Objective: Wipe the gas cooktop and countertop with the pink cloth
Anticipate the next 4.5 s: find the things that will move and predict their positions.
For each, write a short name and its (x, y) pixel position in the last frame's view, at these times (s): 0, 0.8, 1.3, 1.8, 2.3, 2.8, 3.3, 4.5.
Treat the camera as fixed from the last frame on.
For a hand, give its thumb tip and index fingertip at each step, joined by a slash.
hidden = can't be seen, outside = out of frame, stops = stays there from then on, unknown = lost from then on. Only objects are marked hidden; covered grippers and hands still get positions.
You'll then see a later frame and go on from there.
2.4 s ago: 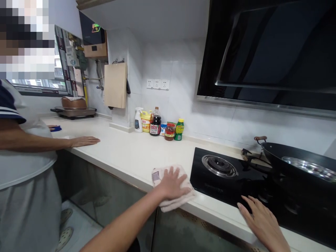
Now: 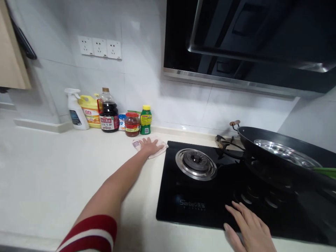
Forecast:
pink cloth: (150, 146) (105, 224) (126, 154) (166, 151) (168, 194) (165, 169) (167, 143) (93, 201)
left hand: (164, 145)/(157, 140) (120, 233)/(129, 200) (139, 151)/(136, 145) (173, 147)/(172, 145) (183, 203)/(186, 189) (176, 170)/(176, 162) (179, 141)/(175, 138) (111, 199)/(117, 182)

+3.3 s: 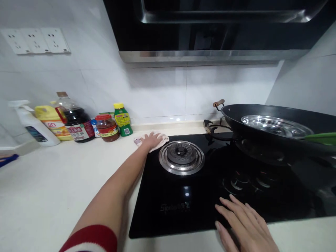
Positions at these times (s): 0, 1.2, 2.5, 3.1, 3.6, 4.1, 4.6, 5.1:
pink cloth: (152, 141) (54, 237) (134, 153) outside (96, 184) (129, 186) (132, 235) (172, 179)
left hand: (163, 137)/(161, 133) (76, 229)/(88, 203) (147, 147)/(144, 142) outside/(135, 211) (115, 177)/(113, 166) (144, 184)/(145, 169) (158, 237)/(159, 200) (194, 180)/(183, 162)

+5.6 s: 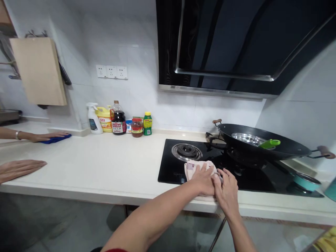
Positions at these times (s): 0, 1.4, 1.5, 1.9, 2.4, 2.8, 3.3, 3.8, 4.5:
pink cloth: (202, 176) (196, 182) (201, 182) (204, 181) (173, 177) (141, 189) (209, 193) (265, 198) (155, 194)
left hand: (220, 189)/(219, 174) (216, 194)/(210, 176) (221, 197)/(217, 178) (178, 189)/(181, 180) (130, 177)/(130, 171) (126, 174)/(129, 170) (127, 174)/(129, 170) (130, 175)/(129, 170) (130, 177)/(129, 171)
right hand: (216, 177)/(217, 170) (218, 175)/(213, 170) (214, 174)/(209, 169) (201, 178)/(202, 171) (165, 178)/(171, 166) (129, 212)/(134, 182) (210, 211)/(209, 187) (272, 216)/(266, 197) (142, 218)/(148, 186)

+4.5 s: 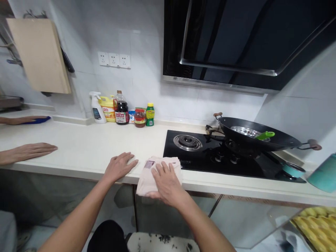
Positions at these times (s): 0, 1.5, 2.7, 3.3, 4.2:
pink cloth: (159, 176) (191, 177) (195, 182) (131, 175) (167, 180)
left hand: (136, 161)/(134, 156) (136, 160)/(134, 156) (204, 188)/(204, 178) (132, 189)/(137, 168) (173, 198)/(175, 176)
right hand: (149, 194)/(153, 169) (194, 194)/(189, 173) (211, 168)/(207, 164) (208, 170)/(207, 165) (206, 172)/(206, 165)

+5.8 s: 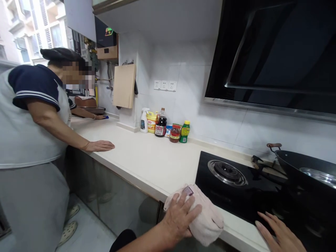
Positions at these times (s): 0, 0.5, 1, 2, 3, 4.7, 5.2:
pink cloth: (195, 213) (147, 179) (140, 174) (143, 177) (183, 193) (188, 157) (184, 184)
left hand: (194, 233)/(200, 208) (141, 190)/(150, 174) (140, 178)/(144, 165) (147, 179)/(147, 169) (195, 197)/(196, 182) (196, 156)/(194, 152) (195, 186)/(194, 175)

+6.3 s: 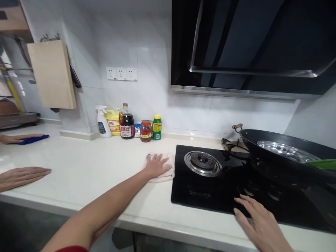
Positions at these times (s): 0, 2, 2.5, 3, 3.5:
pink cloth: (160, 167) (66, 203) (145, 216) (145, 225) (125, 214)
left hand: (170, 165)/(167, 158) (87, 194)/(75, 186) (158, 214)/(144, 203) unknown
right hand: (236, 211)/(235, 200) (238, 216)/(236, 202) (208, 238)/(200, 222) outside/(141, 241) (116, 223)/(109, 213)

